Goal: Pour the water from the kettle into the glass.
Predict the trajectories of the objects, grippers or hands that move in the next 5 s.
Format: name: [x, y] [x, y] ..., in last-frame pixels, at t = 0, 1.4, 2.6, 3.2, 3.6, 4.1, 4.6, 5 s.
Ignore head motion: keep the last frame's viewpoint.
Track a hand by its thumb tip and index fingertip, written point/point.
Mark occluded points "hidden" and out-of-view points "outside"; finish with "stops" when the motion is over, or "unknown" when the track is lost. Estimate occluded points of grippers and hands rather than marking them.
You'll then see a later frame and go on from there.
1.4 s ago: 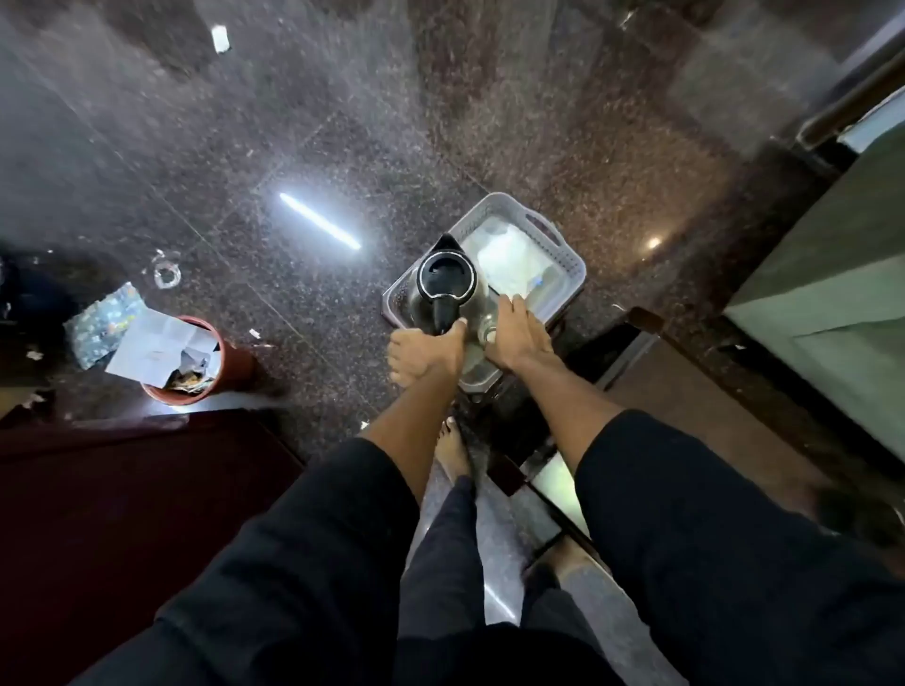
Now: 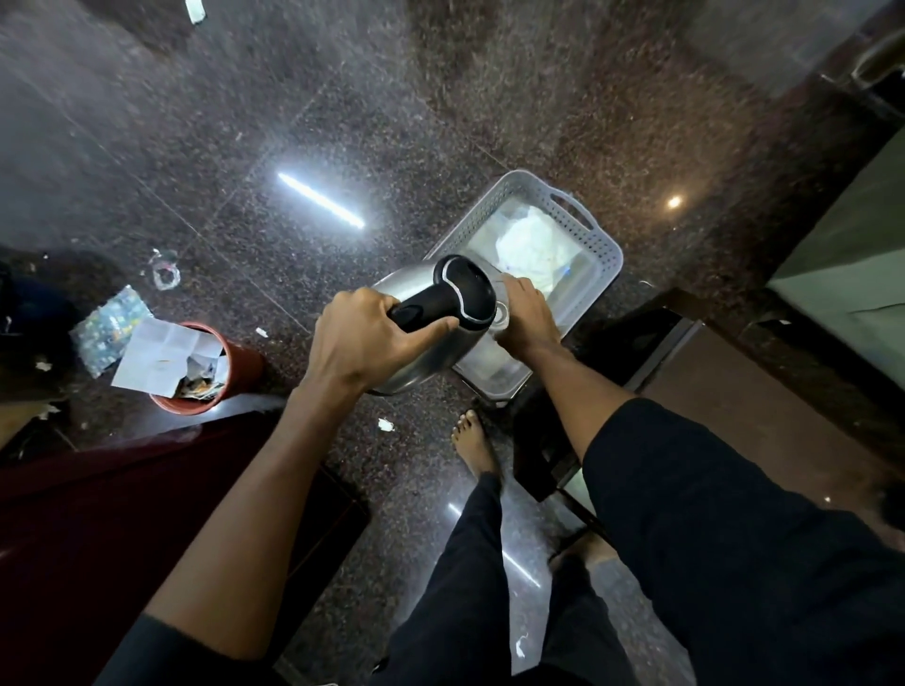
steel kettle with black handle: [431, 320] [423, 344] [425, 353] [417, 359] [413, 362] [414, 360] [410, 353] [406, 353]
left hand: [449, 323]/[370, 341] [446, 287]/[412, 337] [483, 281]/[434, 327] [478, 292]/[426, 329] [474, 293]/[421, 333] [479, 288]/[425, 332] [476, 276]/[422, 324] [477, 273]/[420, 322]
right hand: [502, 336]/[502, 286] [485, 339]/[503, 280] [491, 346]/[514, 289] [491, 355]/[509, 294] [492, 356]/[512, 293] [492, 358]/[512, 295] [492, 354]/[510, 291] [487, 351]/[507, 288]

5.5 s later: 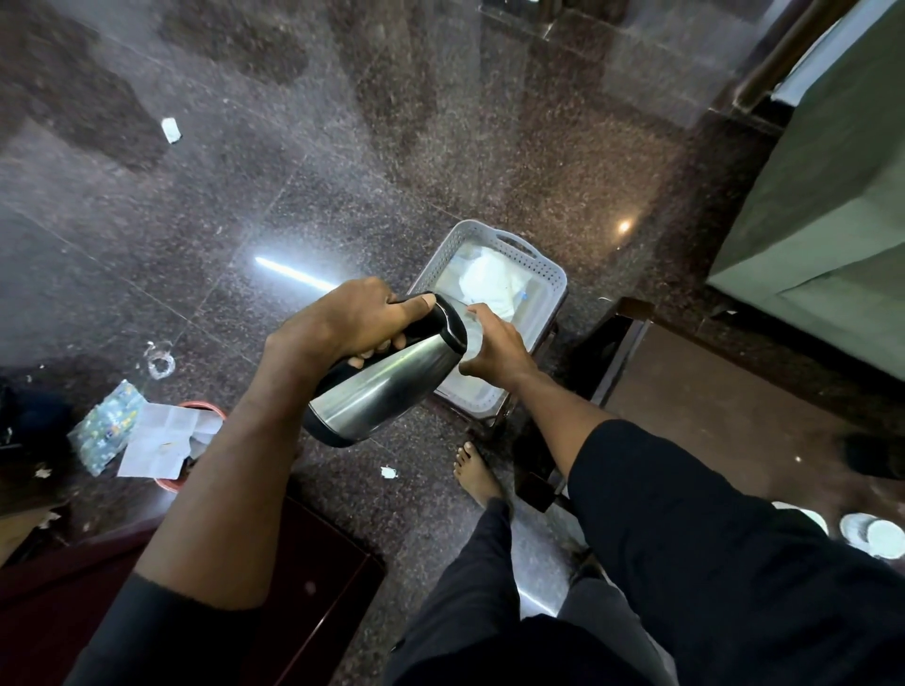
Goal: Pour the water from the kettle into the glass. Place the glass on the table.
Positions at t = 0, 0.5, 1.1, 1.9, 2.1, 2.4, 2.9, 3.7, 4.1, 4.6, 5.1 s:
steel kettle with black handle: [387, 373] [385, 372] [390, 368] [419, 308] [424, 289] [440, 295] [444, 320] [432, 325] stops
clear drinking glass: [471, 335] [468, 332] [472, 326] [493, 306] [501, 308] [505, 311] [505, 319] [643, 378] [820, 448] [855, 454] [817, 429]
left hand: [433, 297]/[394, 344] [429, 300]/[390, 347] [409, 286]/[381, 356] [413, 312]/[398, 342] [430, 318]/[423, 328] [454, 332]/[445, 325] [480, 360]/[467, 359] [628, 420]/[645, 350] [817, 482]/[860, 423] [880, 483]/[893, 442] [809, 442]/[828, 419]
right hand: [460, 370]/[470, 314] [455, 366]/[466, 313] [445, 354]/[469, 307] [478, 340]/[506, 295] [483, 337]/[514, 296] [484, 339]/[515, 299] [492, 347]/[516, 304] [627, 404]/[669, 363] [820, 479]/[868, 437] [847, 474]/[895, 453] [808, 444]/[850, 433]

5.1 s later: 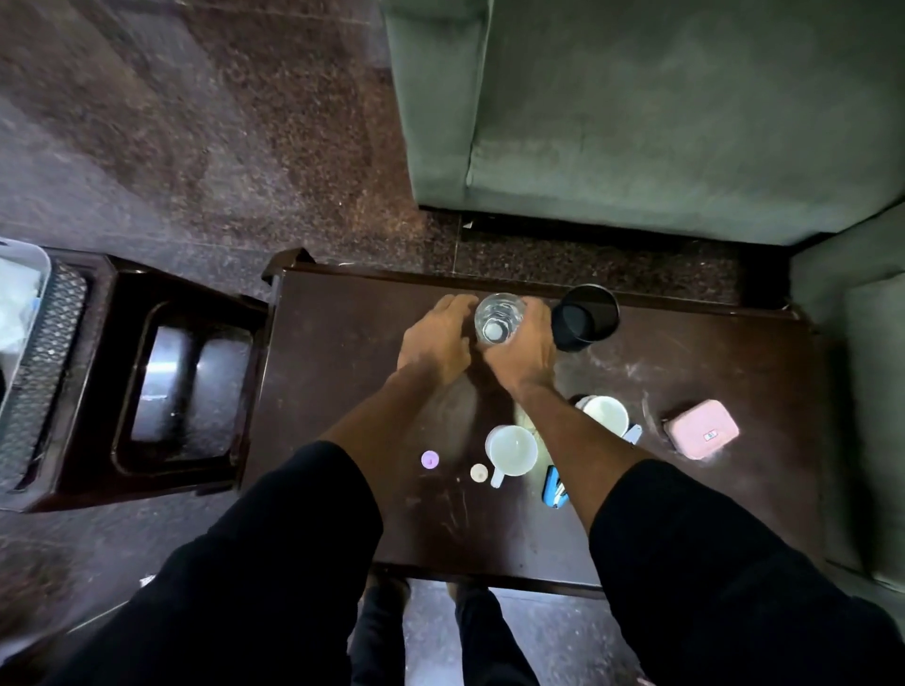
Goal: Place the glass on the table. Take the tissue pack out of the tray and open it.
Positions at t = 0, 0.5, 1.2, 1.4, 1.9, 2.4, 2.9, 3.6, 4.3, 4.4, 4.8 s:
tissue pack, clear bag with blue zip: [14, 304] [14, 304] [14, 304] [14, 304] [14, 304] outside outside [311, 339] [324, 353] stops
left hand: [466, 343]/[478, 304] [470, 349]/[469, 295] [196, 302]/[195, 328] [26, 303]/[45, 324] outside outside outside [265, 346]/[274, 344] [355, 355]/[337, 343] [348, 357]/[337, 346] [313, 358]/[322, 359]
right hand: [475, 346]/[516, 310] [470, 361]/[536, 290] [216, 326]/[230, 326] [58, 310]/[81, 321] outside outside outside [339, 316]/[339, 331] [361, 354]/[351, 356] [352, 356]/[344, 359] [366, 362]/[376, 350]

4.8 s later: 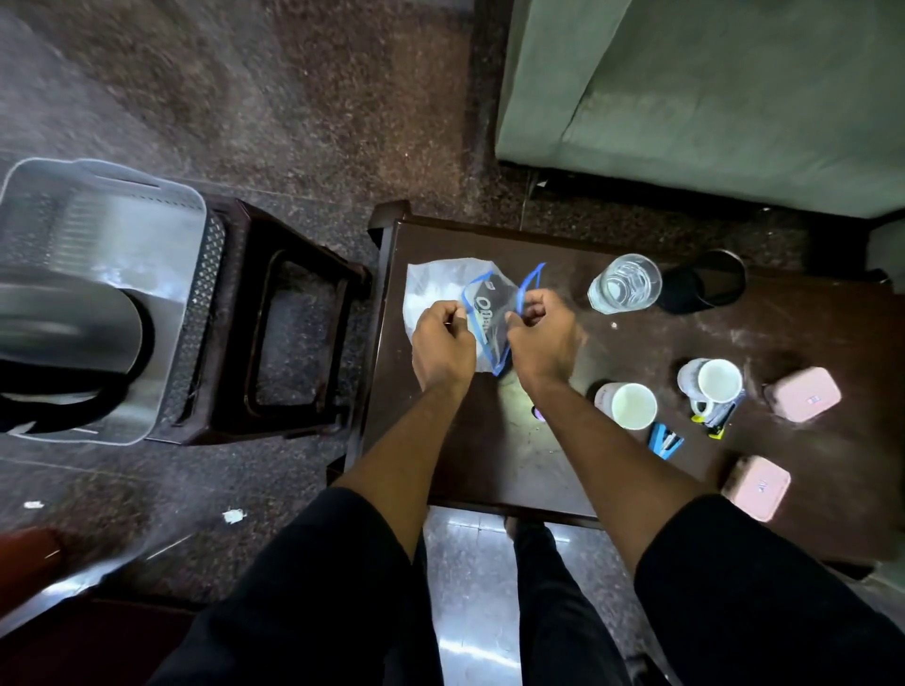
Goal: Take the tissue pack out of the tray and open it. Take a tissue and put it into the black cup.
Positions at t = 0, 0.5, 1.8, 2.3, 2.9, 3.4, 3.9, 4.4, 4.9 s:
tissue pack, clear bag with blue zip: [464, 308] [457, 302] [474, 309] [469, 311] [472, 288] [478, 288] [465, 285] stops
white tissue: hidden hidden hidden [494, 311] [545, 272] [564, 273] [528, 296] [517, 318] [528, 318]
left hand: [456, 312]/[463, 314] [457, 309]/[464, 319] [442, 325]/[438, 328] [423, 321]/[424, 325] [436, 309]/[419, 309] [450, 332]/[418, 308] [469, 271]/[505, 292] [492, 294]/[491, 293] [527, 293]/[519, 278]
right hand: [508, 318]/[519, 306] [492, 330]/[481, 322] [504, 307]/[495, 310] [513, 312]/[512, 310] [545, 279]/[557, 280] [575, 282]/[584, 274] [540, 295]/[540, 287] [542, 316]/[530, 314] [548, 305]/[529, 303]

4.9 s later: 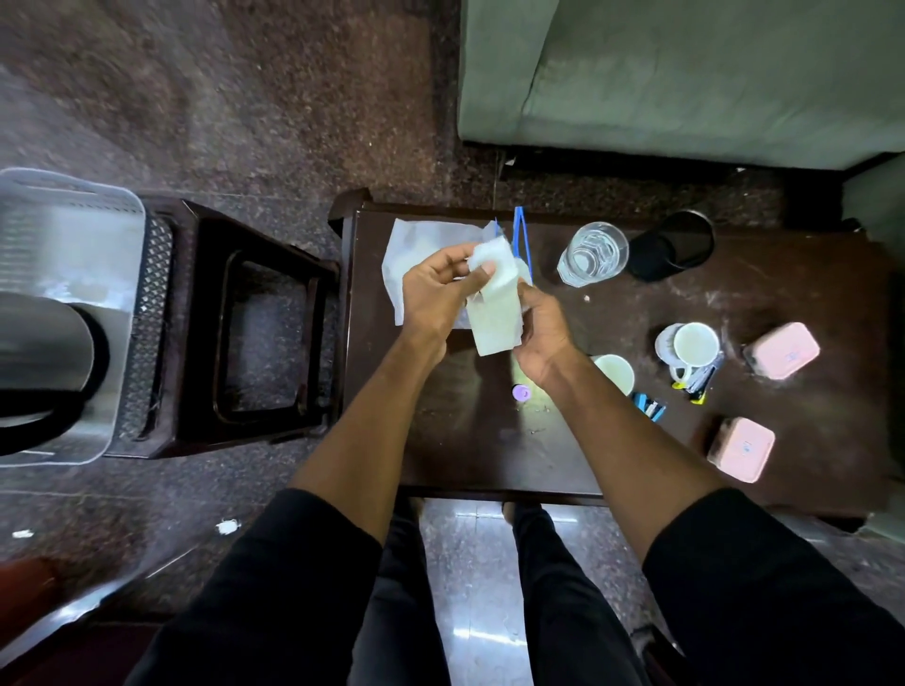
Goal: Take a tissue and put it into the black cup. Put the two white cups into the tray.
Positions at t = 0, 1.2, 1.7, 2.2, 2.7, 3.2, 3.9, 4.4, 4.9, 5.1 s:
white tissue: [495, 297] [637, 259] [685, 249] [654, 246] [640, 261] [664, 252] [673, 249] stops
white cup: [612, 375] [612, 375] [612, 375] [612, 375] [612, 375] [612, 375] [612, 375] [632, 352] [614, 342] [534, 347]
white cup: [689, 345] [689, 345] [689, 345] [689, 345] [689, 345] [689, 345] [689, 345] [669, 343] [639, 348] [568, 351]
left hand: [487, 270]/[478, 256] [652, 237]/[655, 217] [686, 240]/[713, 232] [664, 209]/[684, 207] [672, 209]/[690, 200] [658, 223]/[685, 209] [648, 406]/[628, 348] [637, 381]/[627, 330] [624, 358]/[611, 321] [544, 361]/[528, 322]
right hand: [512, 281]/[494, 282] [666, 282]/[672, 255] [759, 258]/[760, 249] [725, 239]/[708, 215] [691, 251]/[692, 252] [710, 235]/[708, 239] [675, 367]/[702, 327] [658, 369]/[671, 322] [633, 371]/[645, 336] [561, 377]/[579, 337]

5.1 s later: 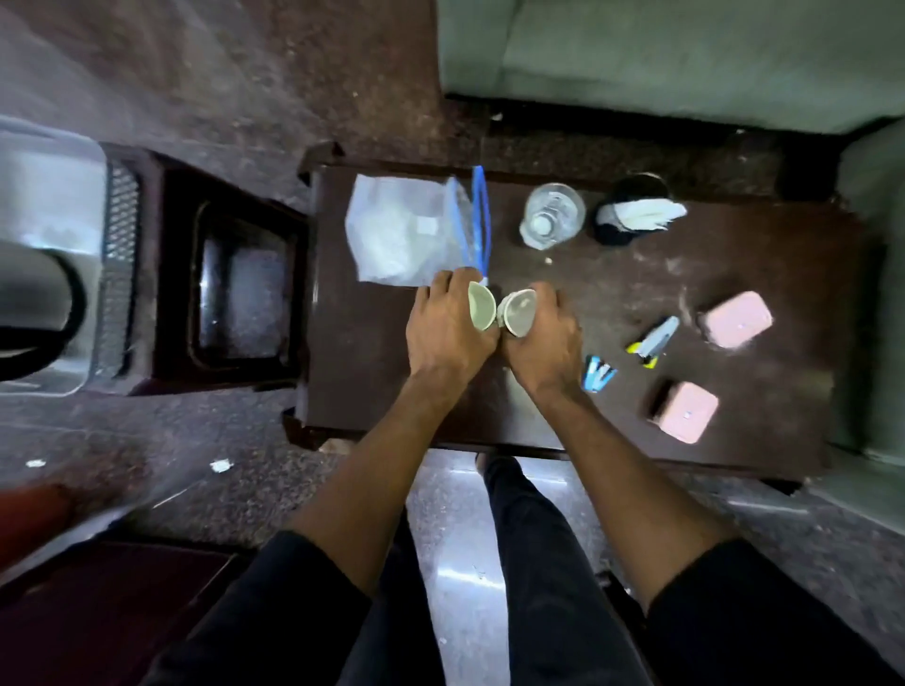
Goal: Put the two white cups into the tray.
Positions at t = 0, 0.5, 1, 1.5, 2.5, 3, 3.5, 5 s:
white cup: [478, 306] [84, 260] outside [2, 235] [37, 237] [27, 201] [23, 181] outside
white cup: [518, 311] [205, 236] [22, 160] [54, 199] [59, 192] [5, 187] outside outside
left hand: [488, 319]/[475, 281] [121, 267]/[50, 223] [11, 249]/outside [53, 247]/outside [29, 204]/[51, 166] [16, 204]/[1, 179] outside outside
right hand: [507, 335]/[528, 298] [150, 266]/[158, 207] outside [37, 211]/[1, 192] [30, 259]/[61, 214] [27, 231]/[46, 184] [7, 200]/[38, 158] outside/[24, 160]

